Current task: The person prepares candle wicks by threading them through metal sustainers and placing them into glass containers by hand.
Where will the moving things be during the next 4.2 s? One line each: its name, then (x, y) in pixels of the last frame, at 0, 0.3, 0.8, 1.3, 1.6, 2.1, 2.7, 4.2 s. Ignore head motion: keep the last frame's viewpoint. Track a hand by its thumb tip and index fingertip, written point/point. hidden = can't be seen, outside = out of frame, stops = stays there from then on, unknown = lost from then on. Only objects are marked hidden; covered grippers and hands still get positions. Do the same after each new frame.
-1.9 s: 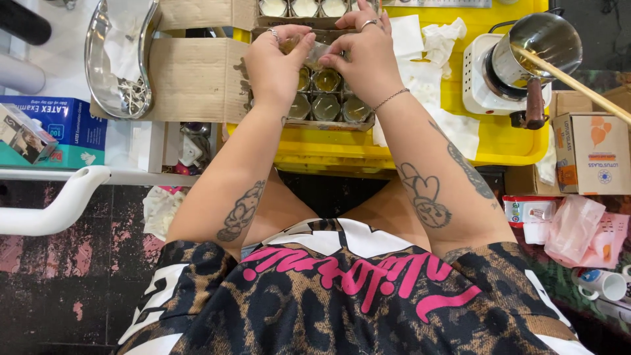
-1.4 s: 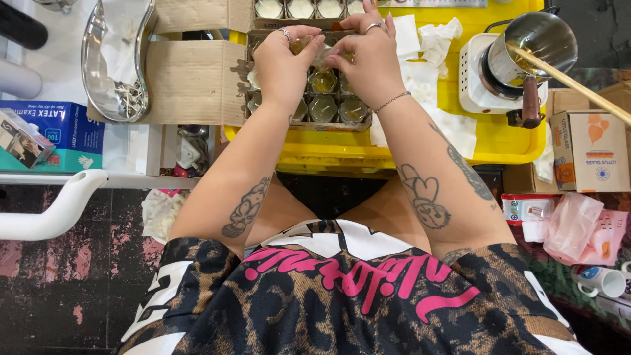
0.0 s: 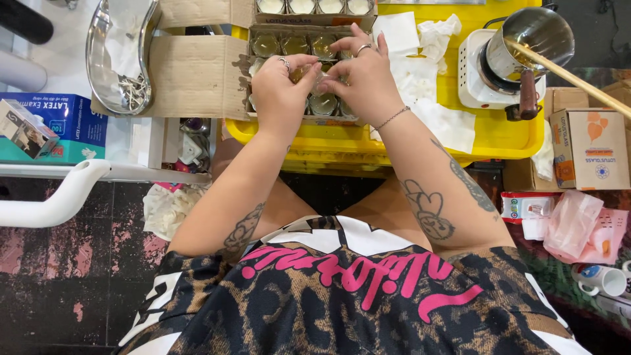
small clear plastic bag of gold flakes: (315, 77) (319, 77) (328, 80) (326, 80) (288, 68) (283, 75) (300, 84) (291, 54)
left hand: (318, 66)/(311, 59) (322, 65)/(316, 57) (333, 67)/(327, 59) (326, 67)/(322, 60) (290, 51)/(286, 47) (284, 61)/(277, 54) (299, 71)/(294, 63) (291, 42)/(285, 35)
right hand: (320, 91)/(328, 82) (325, 90)/(331, 84) (335, 91)/(343, 87) (330, 95)/(340, 85) (301, 83)/(311, 75) (293, 86)/(302, 78) (307, 93)/(316, 88) (299, 67)/(305, 56)

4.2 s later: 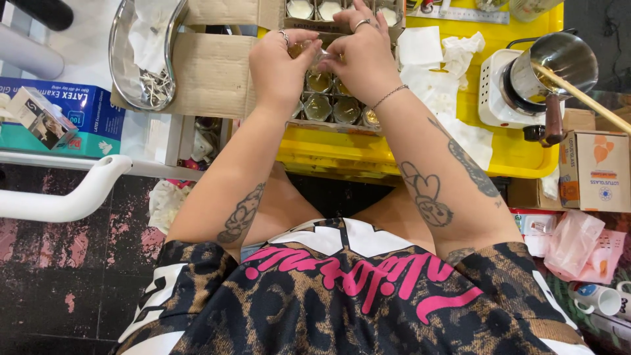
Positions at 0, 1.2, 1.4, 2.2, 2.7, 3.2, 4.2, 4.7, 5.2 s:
small clear plastic bag of gold flakes: (315, 54) (323, 55) (323, 57) (320, 28) (324, 28) (301, 28) (290, 28) (294, 24) (303, 31)
left hand: (317, 43)/(312, 35) (325, 39)/(320, 31) (327, 42)/(321, 34) (324, 13)/(318, 8) (330, 12)/(322, 6) (303, 9)/(296, 6) (291, 14)/(286, 5) (295, 9)/(289, 3) (301, 14)/(295, 7)
right hand: (321, 67)/(328, 57) (327, 67)/(333, 57) (330, 72)/(335, 61) (328, 42)/(337, 34) (332, 44)/(339, 35) (313, 46)/(321, 33) (298, 43)/(305, 34) (300, 37)/(306, 28) (307, 47)/(316, 34)

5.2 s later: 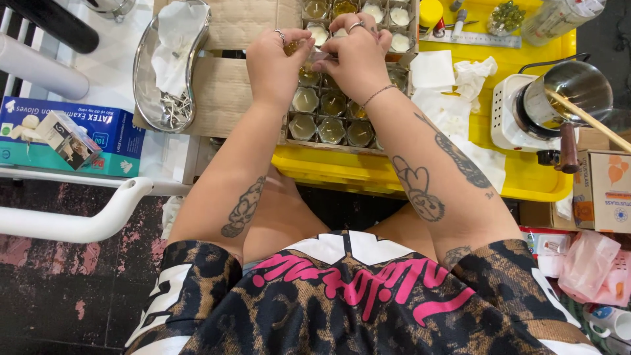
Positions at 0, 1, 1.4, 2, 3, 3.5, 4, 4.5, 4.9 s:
small clear plastic bag of gold flakes: (312, 55) (300, 84) (299, 78) (310, 76) (301, 106) (298, 104) (304, 103) stops
left hand: (311, 40)/(305, 33) (302, 72)/(296, 65) (303, 66)/(299, 58) (312, 65)/(307, 57) (302, 97)/(297, 89) (297, 95)/(294, 87) (305, 94)/(303, 84) stops
right hand: (315, 70)/(324, 58) (305, 98)/(313, 88) (304, 92)/(310, 82) (313, 94)/(320, 82) (308, 122)/(316, 111) (299, 118)/(307, 108) (307, 116)/(314, 107) stops

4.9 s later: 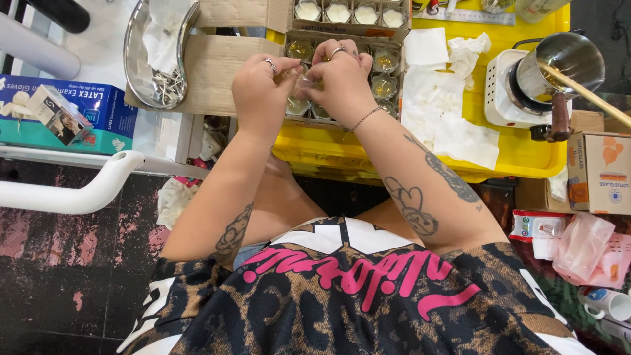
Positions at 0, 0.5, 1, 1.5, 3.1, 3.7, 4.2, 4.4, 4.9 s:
small clear plastic bag of gold flakes: (299, 82) (298, 83) (293, 84) (286, 75) outside outside outside outside outside
left hand: (297, 70)/(295, 60) (298, 73)/(297, 64) (293, 73)/(288, 64) (269, 57)/(269, 55) outside outside outside outside outside
right hand: (303, 94)/(309, 86) (305, 100)/(312, 89) (300, 104)/(304, 80) (407, 92)/(411, 81) (439, 122)/(442, 119) stops

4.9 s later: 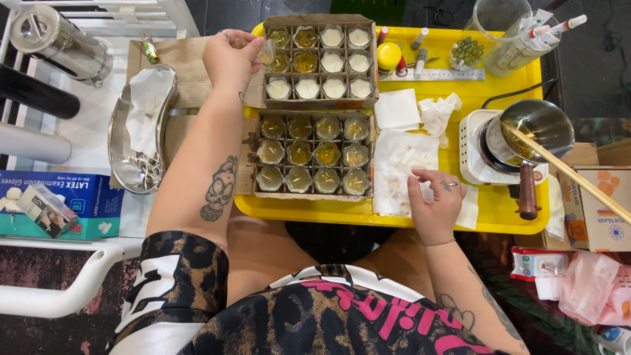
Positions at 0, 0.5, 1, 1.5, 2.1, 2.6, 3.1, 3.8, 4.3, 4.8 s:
small clear plastic bag of gold flakes: (263, 51) (264, 50) (269, 49) (263, 43) (274, 86) (315, 145) (245, 75) (262, 81) (265, 83) (268, 83)
left hand: (261, 39)/(253, 41) (260, 36)/(254, 40) (267, 35)/(259, 39) (251, 33)/(251, 35) (258, 86)/(270, 91) (297, 141)/(311, 141) (229, 71)/(226, 72) (264, 73)/(254, 71) (266, 75)/(255, 73) (270, 75)/(257, 74)
right hand: (409, 179)/(413, 174) (409, 180)/(412, 174) (407, 180)/(412, 174) (405, 179)/(410, 173) (409, 180)/(412, 180) (376, 204)/(382, 195) (396, 193)/(403, 182) (401, 198)/(411, 185) stops

